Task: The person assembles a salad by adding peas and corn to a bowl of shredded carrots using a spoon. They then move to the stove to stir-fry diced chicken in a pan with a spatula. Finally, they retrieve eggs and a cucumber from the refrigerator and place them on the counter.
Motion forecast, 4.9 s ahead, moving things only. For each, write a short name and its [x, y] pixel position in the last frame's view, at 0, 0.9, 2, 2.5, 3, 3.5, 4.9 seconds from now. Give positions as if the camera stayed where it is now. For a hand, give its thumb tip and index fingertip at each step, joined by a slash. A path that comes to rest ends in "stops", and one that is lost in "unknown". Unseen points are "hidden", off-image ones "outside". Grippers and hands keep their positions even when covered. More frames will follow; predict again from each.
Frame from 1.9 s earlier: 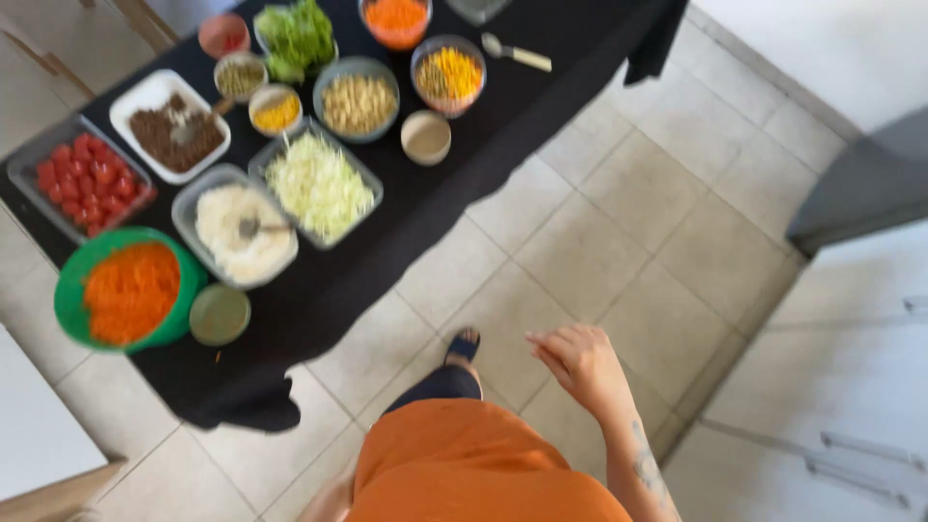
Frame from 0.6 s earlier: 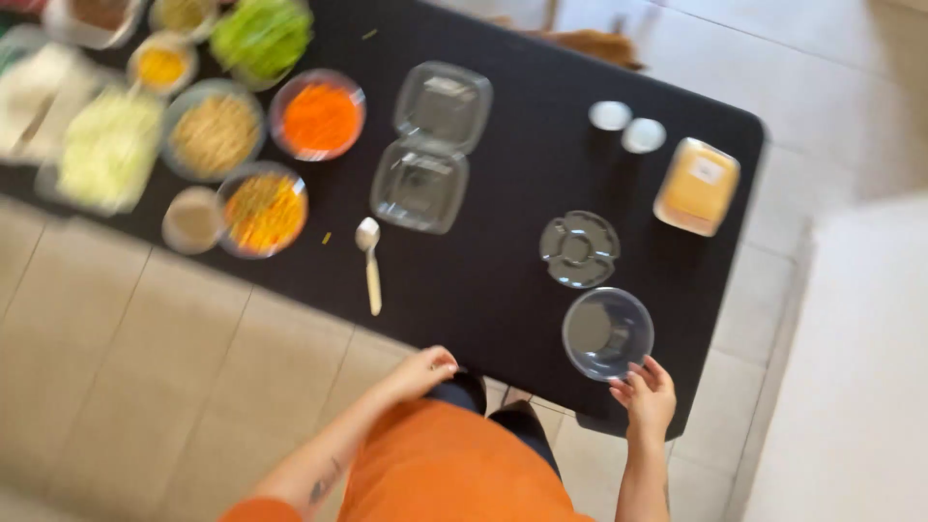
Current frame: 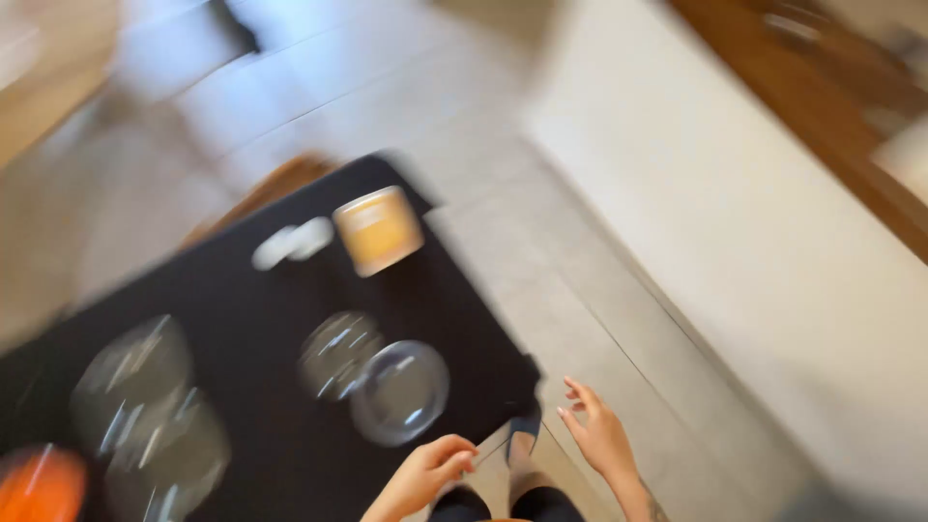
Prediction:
left hand: [468, 458]/[475, 462] outside outside outside outside outside outside
right hand: [561, 411]/[564, 383] outside outside unknown

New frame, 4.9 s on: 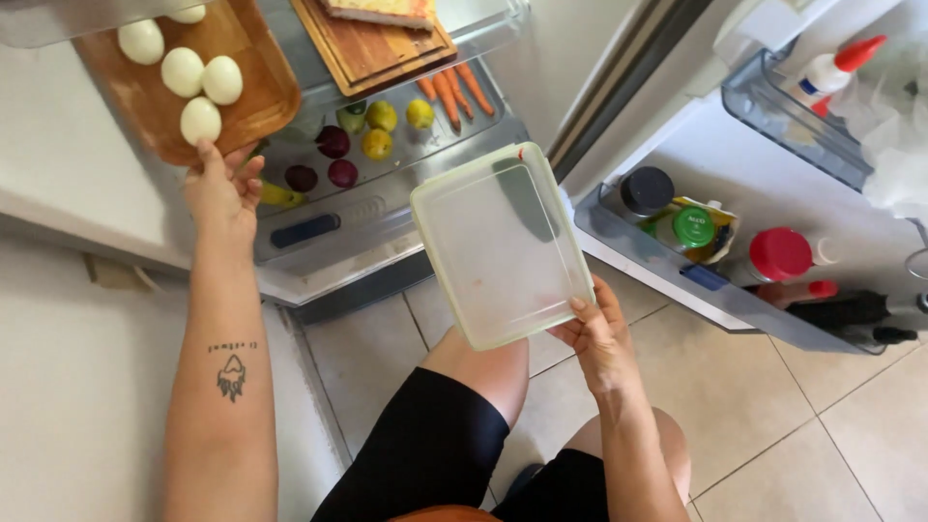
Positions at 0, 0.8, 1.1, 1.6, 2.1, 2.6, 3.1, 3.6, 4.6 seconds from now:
wooden tray of peeled eggs: [188, 73] [195, 111] [190, 113] [191, 124] [210, 141] [269, 178] [449, 219] [518, 291] outside
clear rectangular food container: [503, 249] [493, 293] [457, 290] [390, 251] [441, 284] [523, 289] [552, 309] [493, 329] [378, 370]
clear container lid with green rim: [502, 244] [492, 289] [456, 287] [388, 247] [440, 280] [522, 285] [552, 304] [494, 324] [381, 363]
cut cucumber piece: [525, 199] [496, 256] [466, 252] [407, 216] [458, 247] [546, 262] [576, 279] [512, 293] [391, 319]
left hand: [203, 138]/[218, 151] [288, 142]/[327, 162] [296, 157]/[314, 184] [220, 169]/[213, 169] [227, 194]/[219, 188] [252, 271]/[249, 261] [347, 311]/[344, 277] [398, 384]/[399, 332] [525, 39]/[544, 14]
right hand: [577, 299]/[577, 272] [560, 332]/[557, 316] [515, 322]/[521, 305] [445, 281]/[446, 266] [499, 318]/[497, 299] [572, 341]/[555, 320] [592, 362]/[583, 336] [506, 296]/[495, 286] [411, 402]/[422, 369]

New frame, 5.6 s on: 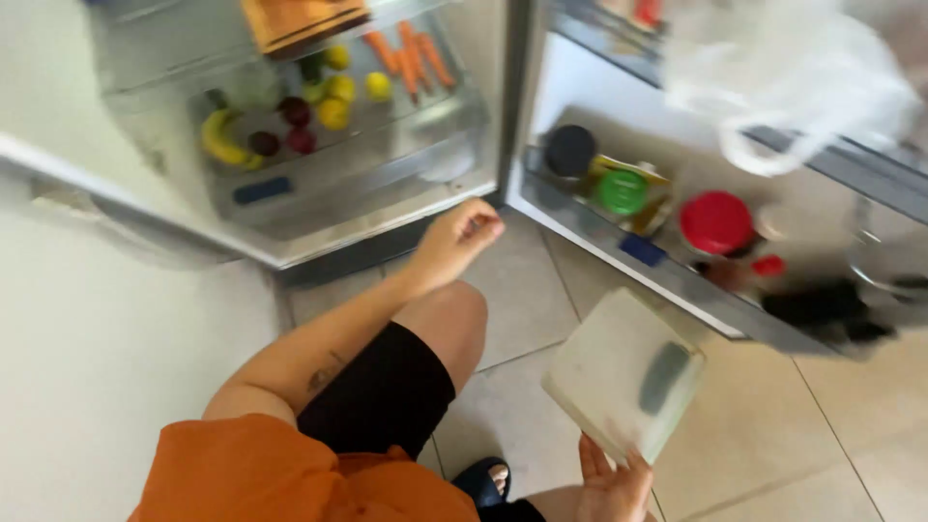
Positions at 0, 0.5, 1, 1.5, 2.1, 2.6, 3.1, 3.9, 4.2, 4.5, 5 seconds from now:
refrigerator door: [732, 167] [732, 167] [732, 167] [732, 167] outside hidden hidden hidden hidden hidden hidden
clear rectangular food container: [624, 380] [635, 389] [645, 397] outside hidden hidden hidden hidden hidden hidden outside
clear container lid with green rim: [624, 376] [634, 384] [644, 393] outside hidden hidden hidden hidden hidden hidden outside
whole cucumber: [310, 70] [404, 118] [472, 154] hidden hidden hidden hidden hidden hidden hidden hidden
cut cucumber piece: [663, 377] [674, 387] [685, 397] outside hidden hidden hidden hidden hidden hidden outside
left hand: [503, 234]/[501, 231] [435, 25]/[416, 26] [447, 168]/[439, 174] outside unknown

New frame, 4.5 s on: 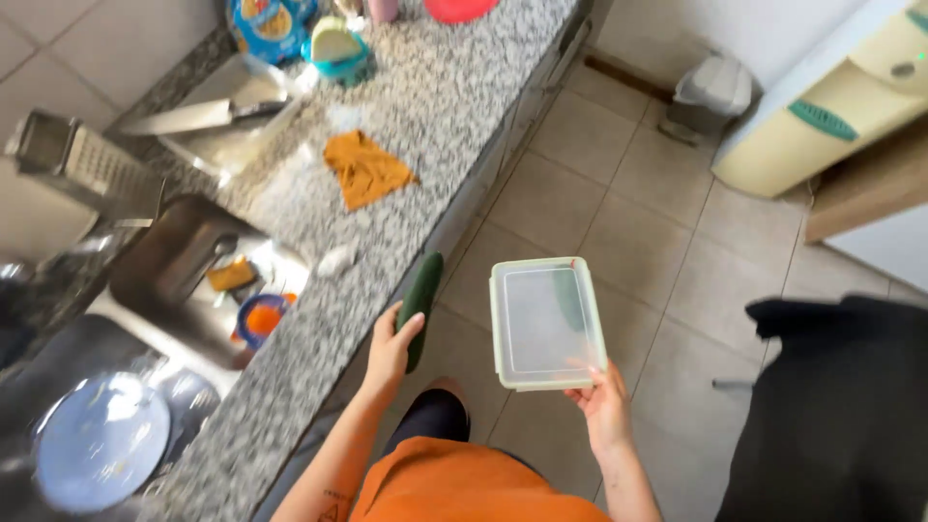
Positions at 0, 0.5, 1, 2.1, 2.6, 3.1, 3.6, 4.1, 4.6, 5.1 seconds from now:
clear rectangular food container: [547, 325] [500, 108] [486, 80] [450, 94] [440, 94] [444, 98] [416, 133] [401, 105] stops
clear container lid with green rim: [547, 322] [501, 122] [483, 99] [445, 113] [435, 114] outside [452, 47] stops
whole cucumber: [418, 310] [375, 68] [366, 80] stops
cut cucumber piece: [568, 300] [501, 70] hidden hidden [459, 49] [462, 55] [441, 98] [427, 76] [428, 80] outside
left hand: [421, 312]/[421, 309] [409, 82]/[385, 80] [424, 70]/[443, 96] [464, 112]/[457, 153] [467, 124]/[470, 147] [452, 132]/[463, 150] [432, 162]/[445, 180] [439, 112]/[417, 114] [427, 114]/[414, 119] outside
right hand: [590, 366]/[581, 352] [551, 112]/[538, 114] [486, 59]/[481, 64] [469, 73]/[476, 79] [453, 60]/[446, 54] outside [496, 57]/[490, 51] [495, 72]/[482, 61] [517, 41]/[508, 31] outside

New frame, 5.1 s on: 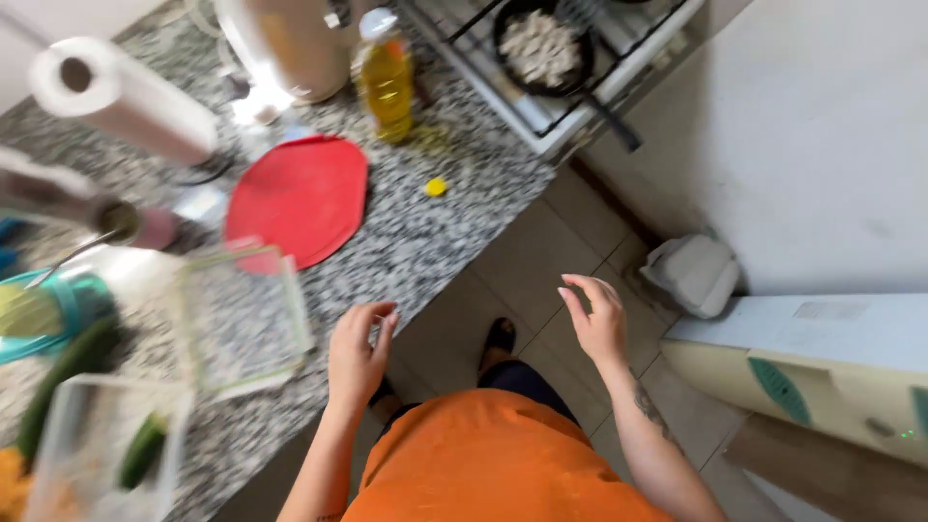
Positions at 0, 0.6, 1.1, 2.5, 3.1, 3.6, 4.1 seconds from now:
gray slotted spatula: [583, 15] [583, 15] [576, 18] [551, 32] [526, 25] [563, 29] [568, 50]
left hand: [394, 317]/[393, 306] [596, 179]/[590, 182] [597, 126]/[612, 130] [605, 128]/[618, 138] [605, 129]/[618, 139] [604, 130]/[616, 139] [621, 116]/[633, 120]
right hand: [562, 290]/[564, 277] outside outside outside/[592, 1] outside outside [631, 14]/[610, 8]

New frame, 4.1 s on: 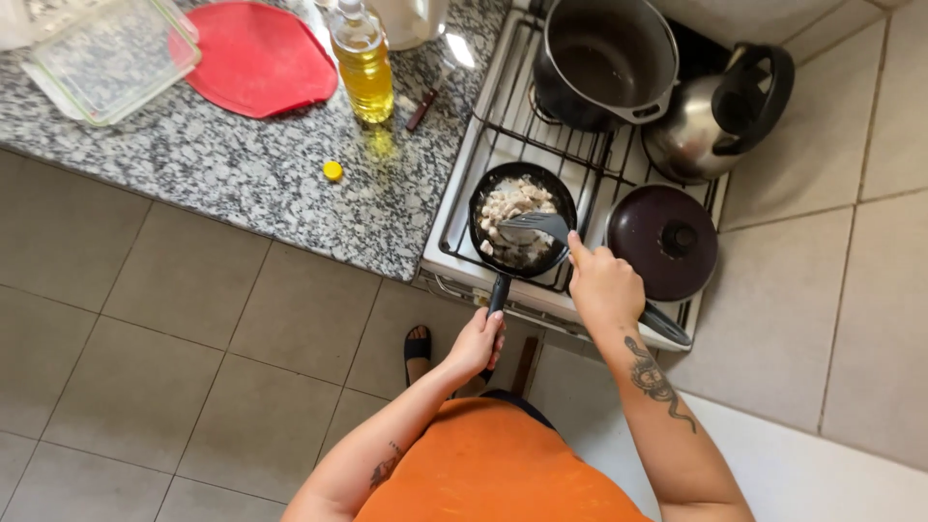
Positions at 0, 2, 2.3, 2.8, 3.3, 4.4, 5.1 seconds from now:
gray slotted spatula: [571, 246] hidden [600, 236] [616, 235] [582, 242] [585, 216] [573, 239]
left hand: [497, 309]/[503, 325] [493, 279]/[483, 286] [496, 317]/[453, 232] [490, 290]/[465, 262] [484, 291]/[497, 305] [486, 317]/[498, 329] [482, 317]/[494, 329]

